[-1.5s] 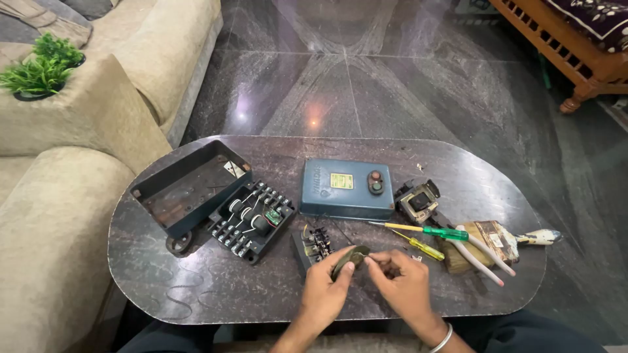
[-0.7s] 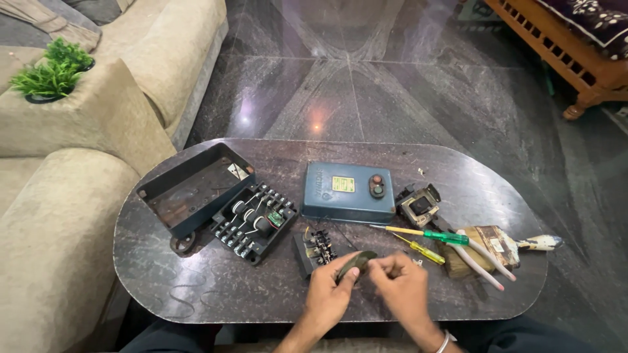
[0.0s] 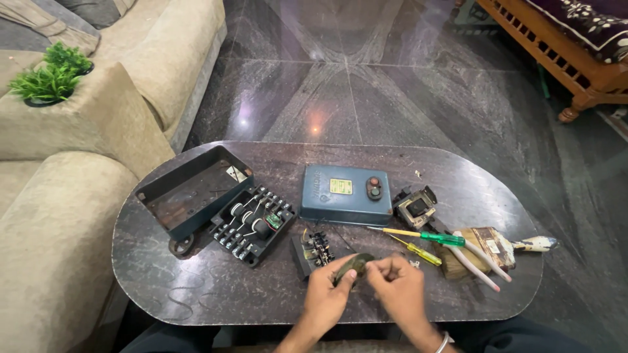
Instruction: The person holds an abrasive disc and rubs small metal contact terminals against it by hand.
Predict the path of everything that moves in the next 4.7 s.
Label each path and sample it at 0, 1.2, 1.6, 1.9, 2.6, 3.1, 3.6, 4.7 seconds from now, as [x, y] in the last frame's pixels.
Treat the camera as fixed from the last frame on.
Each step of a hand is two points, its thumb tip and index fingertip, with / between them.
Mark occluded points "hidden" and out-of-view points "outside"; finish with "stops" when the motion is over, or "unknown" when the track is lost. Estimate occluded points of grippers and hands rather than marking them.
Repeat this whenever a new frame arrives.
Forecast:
small metal contact terminal: hidden [355, 275] [372, 254] [369, 259] [360, 264] [361, 261] [363, 263] [368, 273]
left hand: [355, 272]/[361, 256] [352, 287]/[364, 257] [353, 284]/[362, 264] [355, 281]/[356, 272] [354, 275]/[358, 263] [352, 276]/[355, 262] [352, 276]/[358, 266] [352, 271]/[354, 251]
right hand: [370, 266]/[372, 269] [358, 276]/[362, 277] [380, 260]/[383, 257] [376, 265]/[377, 258] [370, 276]/[368, 269] [368, 273]/[366, 264] [373, 270]/[369, 264] [375, 267]/[378, 263]

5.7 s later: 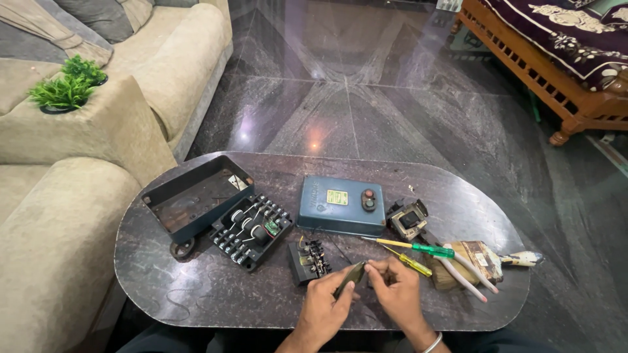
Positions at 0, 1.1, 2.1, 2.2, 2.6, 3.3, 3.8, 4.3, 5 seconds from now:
dark green abrasive disc: [350, 278] [351, 281] [350, 280] [349, 279] [351, 280] [354, 279] [335, 276] [344, 275] [340, 271]
small metal contact terminal: [365, 265] [364, 267] [364, 268] [362, 266] [366, 266] [383, 257] [369, 265] [356, 271] [362, 268]
left hand: [352, 283]/[357, 264] [354, 284]/[359, 267] [354, 284]/[358, 266] [354, 283]/[358, 265] [354, 286]/[357, 267] [352, 282]/[349, 271] [343, 271]/[342, 265] [352, 278]/[350, 268] [348, 272]/[345, 267]
right hand: [368, 268]/[371, 267] [365, 274]/[369, 268] [365, 275]/[369, 273] [365, 274]/[367, 270] [366, 271]/[371, 270] [397, 258]/[387, 258] [381, 263]/[373, 269] [363, 275]/[363, 272] [369, 270]/[370, 267]

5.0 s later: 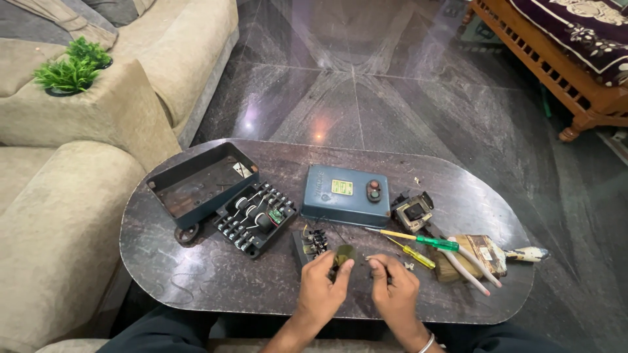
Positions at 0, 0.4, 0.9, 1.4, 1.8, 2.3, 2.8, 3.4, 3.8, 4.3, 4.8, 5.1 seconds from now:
dark green abrasive disc: [343, 260] [353, 266] [346, 261] [344, 261] [347, 261] [345, 262] [348, 264] [349, 267] stops
left hand: [351, 261]/[348, 256] [360, 270]/[354, 264] [354, 265]/[350, 260] [353, 264]/[348, 261] [354, 265]/[350, 259] [354, 266]/[350, 260] [355, 268]/[353, 261] [356, 272]/[356, 264] stops
right hand: [373, 260]/[374, 257] [372, 258]/[372, 255] [372, 262]/[370, 259] [368, 264]/[368, 262] [367, 265]/[367, 262] [363, 265]/[364, 263] [368, 268]/[369, 265] [362, 269]/[368, 267] [360, 270]/[364, 265] [360, 271]/[365, 267] [365, 264]/[368, 262] [364, 270]/[369, 268]

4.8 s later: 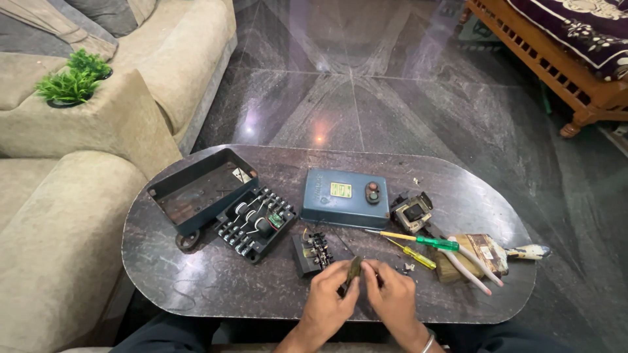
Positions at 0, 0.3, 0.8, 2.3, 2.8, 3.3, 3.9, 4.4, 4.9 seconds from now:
dark green abrasive disc: [352, 273] [350, 270] [351, 272] [352, 274] [351, 275] [348, 273] [366, 272] [375, 273] [375, 272]
small metal contact terminal: [363, 262] [362, 263] [361, 265] [358, 271] [361, 264] [354, 270] [371, 255] [379, 251] [379, 250]
left hand: [358, 280]/[360, 263] [357, 276]/[357, 263] [357, 281]/[357, 267] [358, 282]/[357, 259] [356, 280]/[356, 257] [355, 280]/[353, 257] [375, 298]/[366, 253] [288, 293]/[270, 261] [228, 272]/[207, 252]
right hand: [364, 266]/[368, 263] [363, 271]/[368, 269] [364, 270]/[367, 267] [361, 276]/[364, 272] [363, 266]/[364, 264] [357, 273]/[360, 270] [372, 256]/[371, 260] [381, 257]/[384, 260] [382, 256]/[384, 258]

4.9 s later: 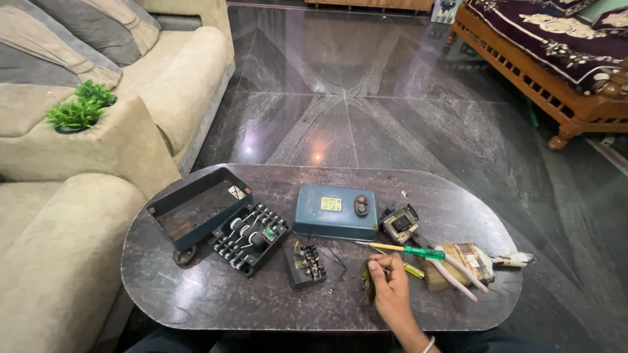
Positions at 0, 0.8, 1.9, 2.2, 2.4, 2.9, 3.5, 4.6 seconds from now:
dark green abrasive disc: [367, 281] [362, 283] [351, 281] [353, 285] [345, 284] [351, 276] [337, 298] [341, 286]
small metal contact terminal: [370, 260] [366, 263] [358, 271] [364, 271] [359, 275] [367, 268] [369, 264] [357, 284]
left hand: [226, 285]/[206, 267] [246, 298]/[231, 286] [348, 283]/[342, 259] [347, 308]/[345, 286] [351, 319]/[342, 287] [343, 287]/[341, 262] [329, 292]/[326, 277] [363, 330]/[353, 291]
right hand: [373, 265]/[375, 267] [369, 267]/[371, 269] [359, 276]/[364, 270] [368, 276]/[365, 268] [363, 278]/[363, 271] [370, 271]/[371, 264] [375, 267]/[375, 260] [362, 287]/[360, 283]

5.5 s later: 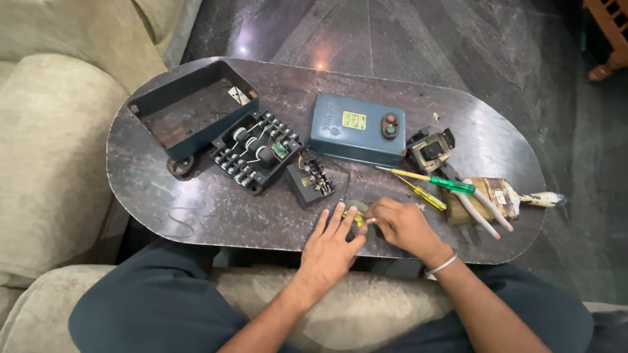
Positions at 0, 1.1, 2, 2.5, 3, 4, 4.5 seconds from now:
small metal contact terminal: [370, 221] [362, 213] [376, 237] [370, 226] [364, 214] [363, 219] [366, 222]
right hand: [375, 221]/[371, 217] [370, 215]/[364, 211] [384, 236]/[376, 232] [378, 228]/[371, 223] [369, 216]/[365, 211] stops

